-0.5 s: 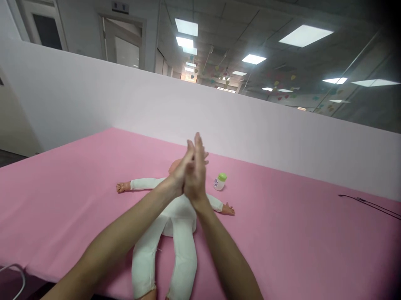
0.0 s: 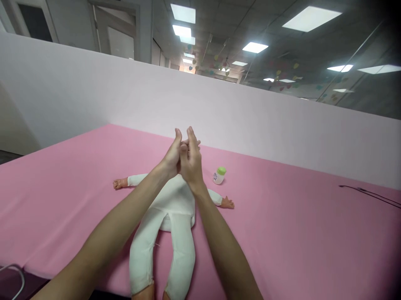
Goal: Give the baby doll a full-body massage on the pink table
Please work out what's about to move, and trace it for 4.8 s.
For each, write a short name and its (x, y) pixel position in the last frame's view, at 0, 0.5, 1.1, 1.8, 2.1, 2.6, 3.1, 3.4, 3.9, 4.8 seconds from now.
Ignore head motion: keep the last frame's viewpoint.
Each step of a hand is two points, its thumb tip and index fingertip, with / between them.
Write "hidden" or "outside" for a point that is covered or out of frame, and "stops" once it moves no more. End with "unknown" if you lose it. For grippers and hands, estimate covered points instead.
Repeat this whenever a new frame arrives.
left hand: (178, 129)/(192, 138) (179, 155)/(177, 160) (181, 157)/(176, 163) (179, 155)/(176, 162) (180, 159)/(180, 157) (179, 165)/(181, 156) (179, 169)/(181, 156) (176, 168)/(180, 155) (179, 166)/(180, 161) (137, 177)/(134, 172)
right hand: (177, 146)/(184, 130) (185, 157)/(183, 160) (185, 157)/(183, 160) (188, 157)/(185, 163) (184, 163)/(184, 157) (183, 171)/(185, 155) (182, 171)/(185, 155) (186, 166)/(185, 156) (181, 167)/(185, 159) (220, 190)/(226, 198)

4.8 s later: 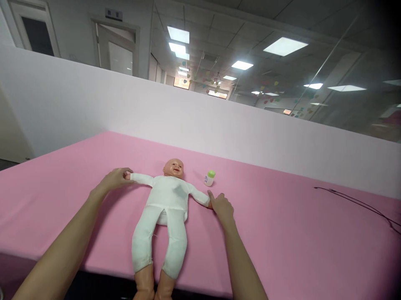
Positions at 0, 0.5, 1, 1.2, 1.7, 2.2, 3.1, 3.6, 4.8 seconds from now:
left hand: (136, 180)/(132, 175) (147, 169)/(144, 170) (161, 189)/(165, 184) (148, 170)/(146, 170) (160, 187)/(163, 184) (141, 167)/(139, 170) (140, 167)/(137, 170) (158, 180)/(158, 175) (143, 167)/(139, 169)
right hand: (210, 190)/(215, 199) (205, 183)/(204, 185) (186, 197)/(181, 191) (204, 184)/(204, 183) (185, 199)/(183, 191) (208, 184)/(208, 184) (208, 184)/(207, 183) (189, 194)/(189, 186) (206, 184)/(206, 183)

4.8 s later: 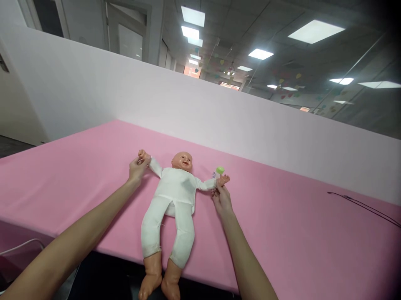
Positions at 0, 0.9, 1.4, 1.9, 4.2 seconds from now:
left hand: (152, 158)/(148, 160) (152, 158)/(148, 158) (166, 173)/(168, 169) (140, 163)/(136, 165) (178, 158)/(195, 157)
right hand: (215, 180)/(214, 179) (214, 180)/(214, 180) (193, 192)/(193, 183) unknown

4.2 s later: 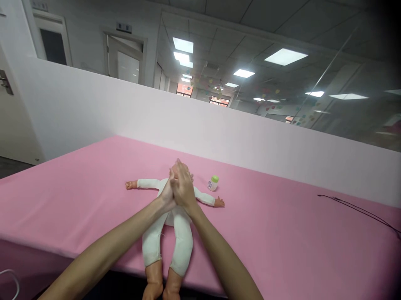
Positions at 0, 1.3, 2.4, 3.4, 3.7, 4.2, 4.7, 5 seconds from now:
left hand: (175, 169)/(190, 168) (171, 187)/(169, 180) (151, 170)/(146, 170) (166, 168)/(163, 171) (151, 200)/(157, 196) (164, 166)/(160, 174) (156, 189)/(158, 185) (155, 195)/(159, 192)
right hand: (168, 179)/(174, 161) (184, 193)/(185, 186) (210, 188)/(213, 194) (195, 180)/(196, 184) (198, 213)/(194, 209) (194, 179)/(195, 184) (199, 203)/(196, 194) (197, 205)/(196, 198)

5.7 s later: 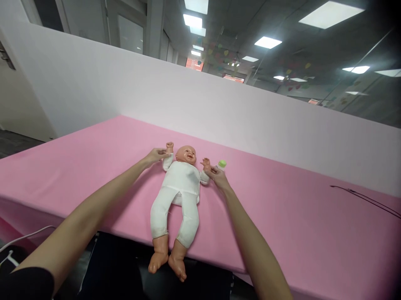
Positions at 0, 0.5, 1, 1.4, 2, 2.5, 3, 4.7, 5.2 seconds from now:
left hand: (172, 156)/(170, 156) (166, 174)/(170, 169) (174, 153)/(169, 158) (157, 183)/(163, 179) (174, 151)/(169, 158) (161, 178)/(162, 173) (146, 161)/(141, 161) unknown
right hand: (204, 170)/(203, 167) (206, 179)/(203, 172) (204, 165)/(203, 167) (207, 200)/(201, 194) (202, 165)/(201, 168) (205, 196)/(202, 188) (224, 179)/(227, 181) (207, 158)/(206, 152) (184, 163)/(191, 142)

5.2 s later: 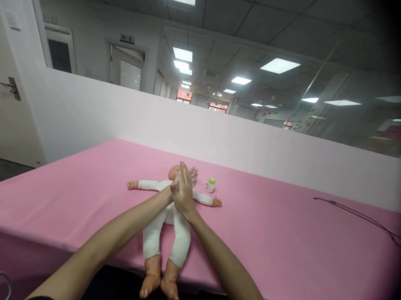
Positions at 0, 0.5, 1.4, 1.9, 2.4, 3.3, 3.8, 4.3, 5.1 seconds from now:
left hand: (173, 169)/(191, 164) (182, 169)/(192, 171) (171, 192)/(165, 183) (185, 194)/(179, 185) (171, 200)/(166, 190) (178, 200)/(176, 189) (169, 197)/(166, 187) (177, 191)/(175, 182) outside/(159, 274)
right hand: (174, 179)/(181, 161) (179, 176)/(181, 164) (180, 193)/(185, 187) (177, 195)/(176, 183) (179, 202)/(186, 192) (175, 199)/(175, 190) (180, 199)/(186, 191) (178, 191)/(178, 184) (209, 195)/(215, 202)

